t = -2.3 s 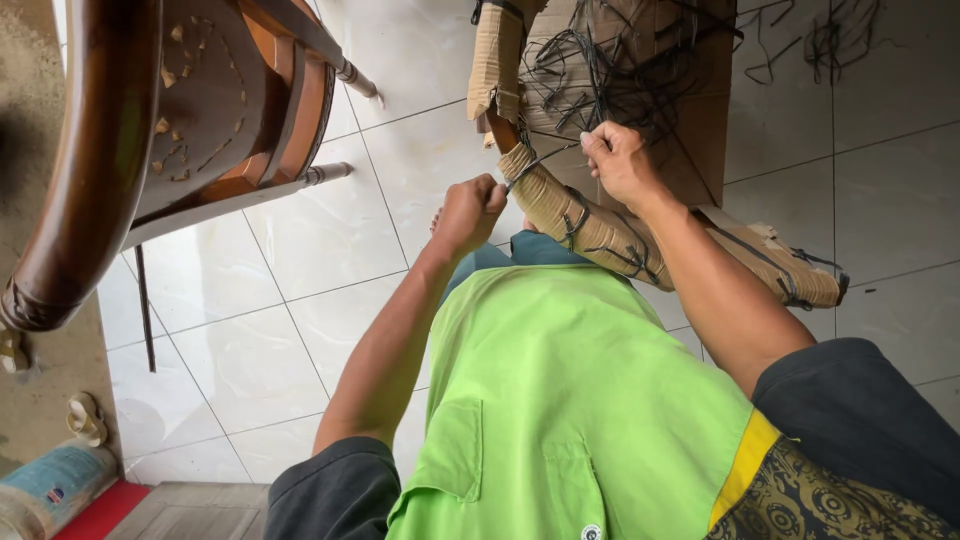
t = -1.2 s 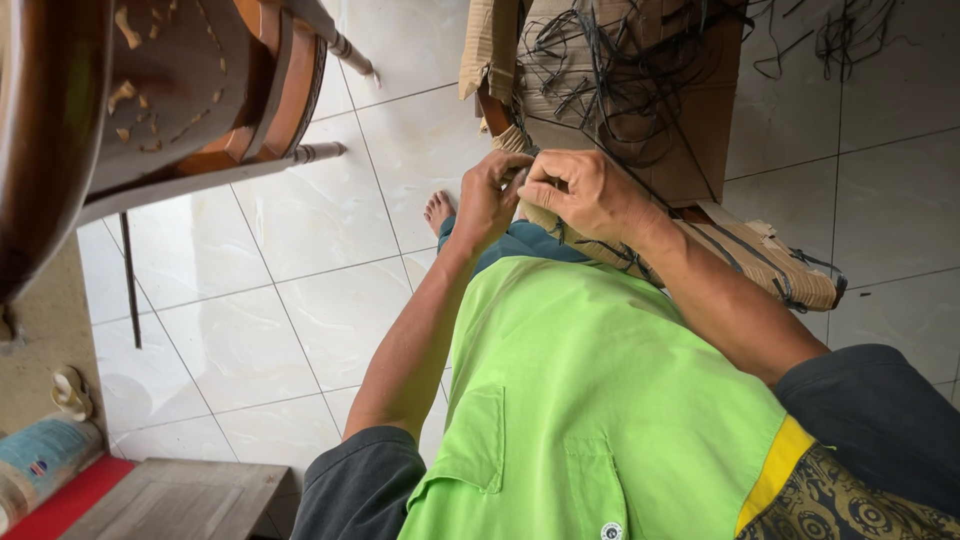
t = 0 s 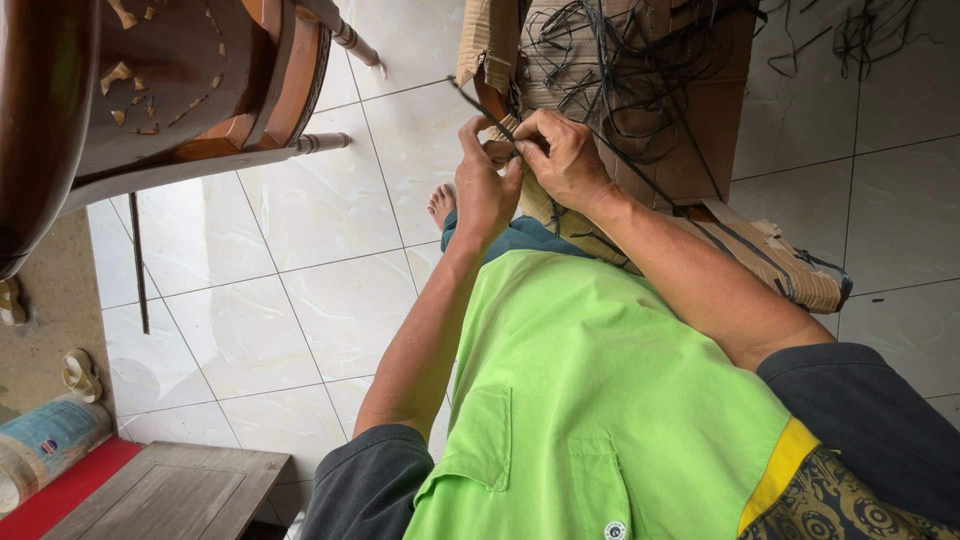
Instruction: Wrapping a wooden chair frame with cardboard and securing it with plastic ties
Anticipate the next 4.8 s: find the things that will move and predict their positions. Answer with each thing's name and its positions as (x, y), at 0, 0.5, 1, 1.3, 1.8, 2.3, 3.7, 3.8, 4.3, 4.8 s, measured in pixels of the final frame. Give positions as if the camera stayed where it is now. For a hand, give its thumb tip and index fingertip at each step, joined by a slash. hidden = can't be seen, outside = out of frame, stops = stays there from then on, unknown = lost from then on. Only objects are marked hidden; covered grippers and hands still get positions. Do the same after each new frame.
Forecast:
black plastic tie: (507, 135) (506, 139) (513, 150) (514, 152) (515, 149) outside stops
black plastic tie: hidden hidden hidden hidden hidden hidden (610, 99) (622, 89) outside outside
left hand: (517, 163)/(491, 123) (510, 163)/(491, 117) (514, 165)/(510, 159) (520, 166)/(512, 167) (509, 183)/(501, 184) (477, 118)/(432, 93) (508, 45)/outside (509, 44)/(487, 0) (511, 10)/outside outside
right hand: (518, 141)/(515, 138) (525, 152)/(513, 147) (522, 152)/(522, 161) (521, 153)/(520, 158) (524, 136)/(531, 142) (546, 171)/(542, 157) (608, 107)/(607, 110) (625, 85)/(624, 80) outside (608, 93)/(615, 65)

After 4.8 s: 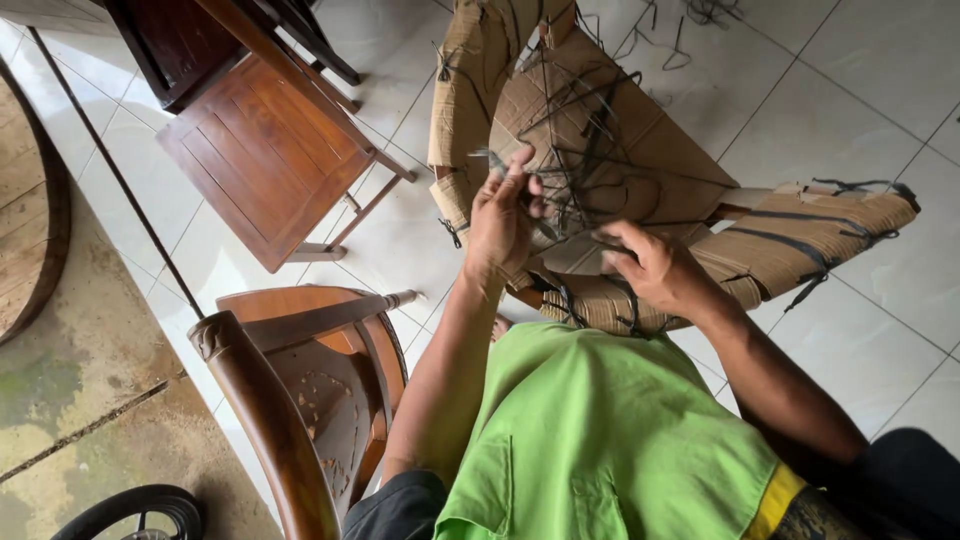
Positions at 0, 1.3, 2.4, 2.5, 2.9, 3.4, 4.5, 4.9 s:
black plastic tie: (543, 218) (634, 214) (646, 158) (712, 133) (538, 218) (510, 221) (494, 271) (484, 263)
left hand: (517, 167)/(535, 154) (513, 190)/(509, 198) (452, 237)/(458, 236) (446, 259)/(453, 261) (471, 268)/(487, 268) (464, 270)/(477, 269) (471, 267)/(479, 263) (477, 260)/(482, 255)
right hand: (609, 258)/(598, 241) (820, 169)/(807, 178) (693, 166)/(684, 170) (705, 152)/(697, 155) (548, 221)/(543, 221) (511, 228)/(505, 231) (537, 259)/(526, 256) (509, 270)/(509, 268)

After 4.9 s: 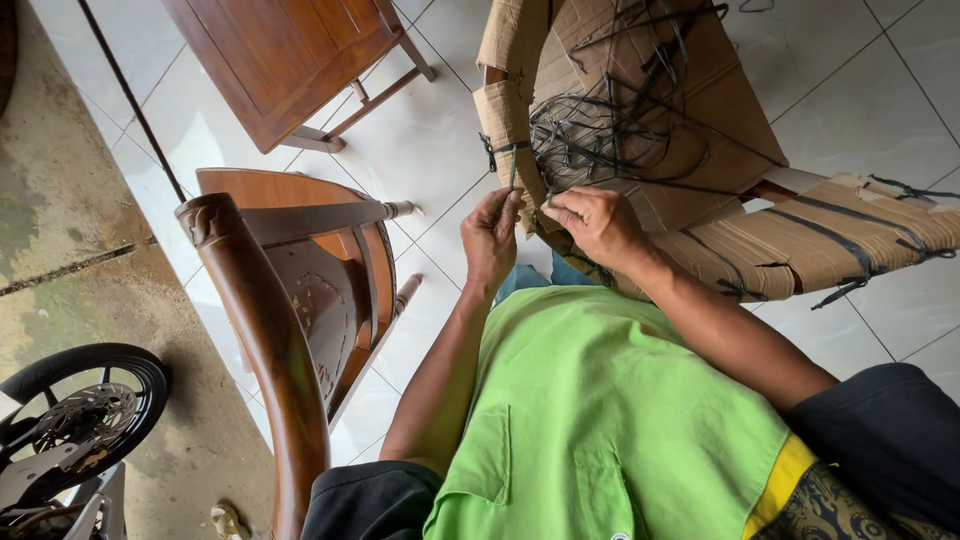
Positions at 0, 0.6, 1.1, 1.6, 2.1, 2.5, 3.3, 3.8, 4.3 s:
black plastic tie: (522, 195) (522, 196) (520, 201) (516, 209) (521, 215) (526, 219) (512, 217) (538, 222) (539, 211)
left hand: (516, 190)/(521, 186) (524, 197)/(530, 193) (516, 214)/(512, 200) (509, 216)/(509, 201) (517, 227)/(520, 225) (504, 229)/(506, 233) (491, 235)/(495, 248) (494, 242)/(496, 252) (482, 239)/(487, 251)
right hand: (549, 209)/(548, 207) (526, 211)/(527, 210) (525, 196)/(532, 192) (527, 211)/(529, 212) (534, 211)/(533, 210) (565, 216)/(565, 216) (536, 204)/(535, 211) (590, 195)/(592, 204) (601, 172)/(606, 184)

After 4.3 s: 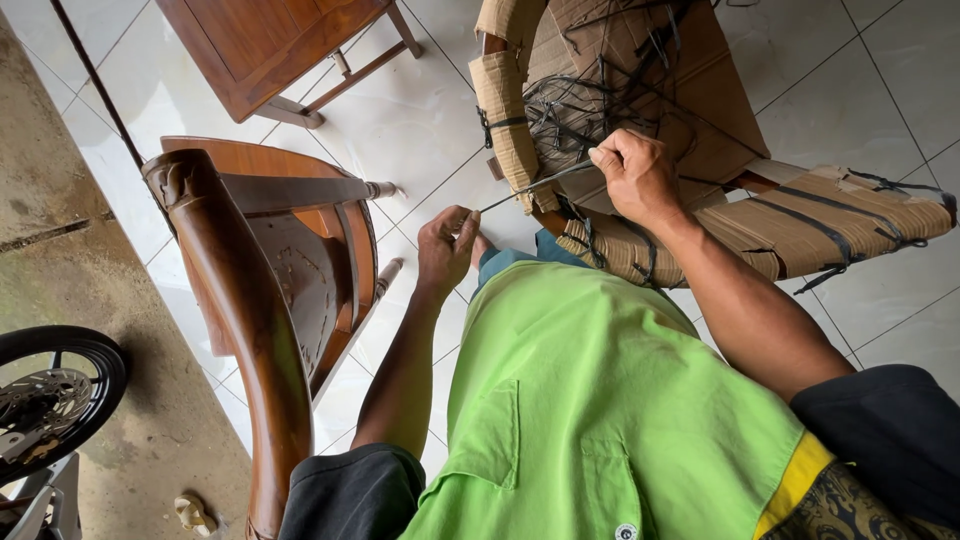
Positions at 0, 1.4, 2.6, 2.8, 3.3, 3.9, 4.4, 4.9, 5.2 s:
black plastic tie: (531, 187) (529, 178) (508, 171) (512, 169) (508, 172) (513, 180) (517, 180) (524, 167) (500, 150)
left hand: (472, 215)/(477, 228) (532, 191)/(530, 175) (509, 175)/(496, 159) (521, 194)/(498, 161) (513, 194)/(496, 166) (508, 184)/(511, 184) (520, 185)/(516, 190) (507, 203)/(505, 200) (452, 200)/(435, 189)
right hand: (595, 149)/(600, 161) (555, 151)/(558, 170) (520, 173)/(522, 173) (521, 172)/(524, 171) (522, 187)/(523, 185) (520, 173)/(521, 179) (522, 172)/(522, 177) (550, 151)/(553, 153) (627, 185)/(629, 179)

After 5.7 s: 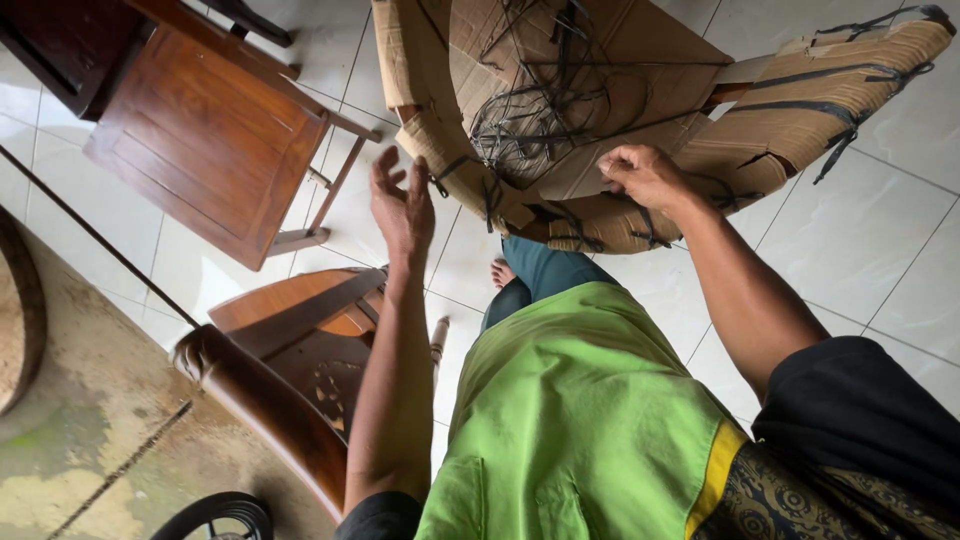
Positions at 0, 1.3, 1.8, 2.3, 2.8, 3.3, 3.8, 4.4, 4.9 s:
black plastic tie: hidden (572, 88) outside (492, 20) outside outside outside outside outside
left hand: (417, 154)/(389, 146) (402, 28)/(378, 27) (402, 33)/(376, 33) outside/(522, 30) outside outside outside outside outside
right hand: (602, 161)/(600, 161) (573, 93)/(577, 98) outside (496, 3)/(498, 9) outside outside outside outside (643, 32)/(638, 84)

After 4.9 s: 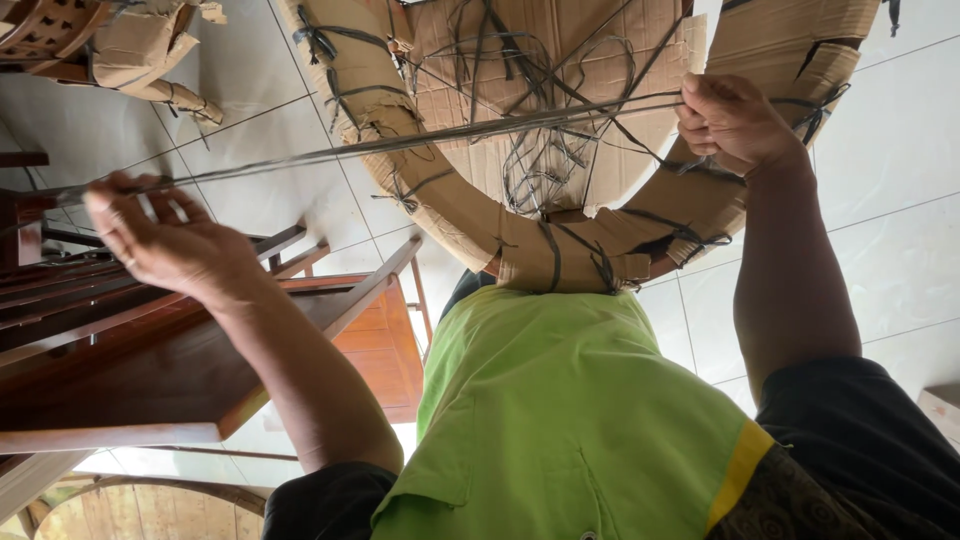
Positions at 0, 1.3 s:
black plastic tie: (413, 139) (474, 136)
left hand: (110, 195)/(111, 189) (474, 157)/(461, 144)
right hand: (688, 80)/(712, 117) (460, 196)/(446, 151)

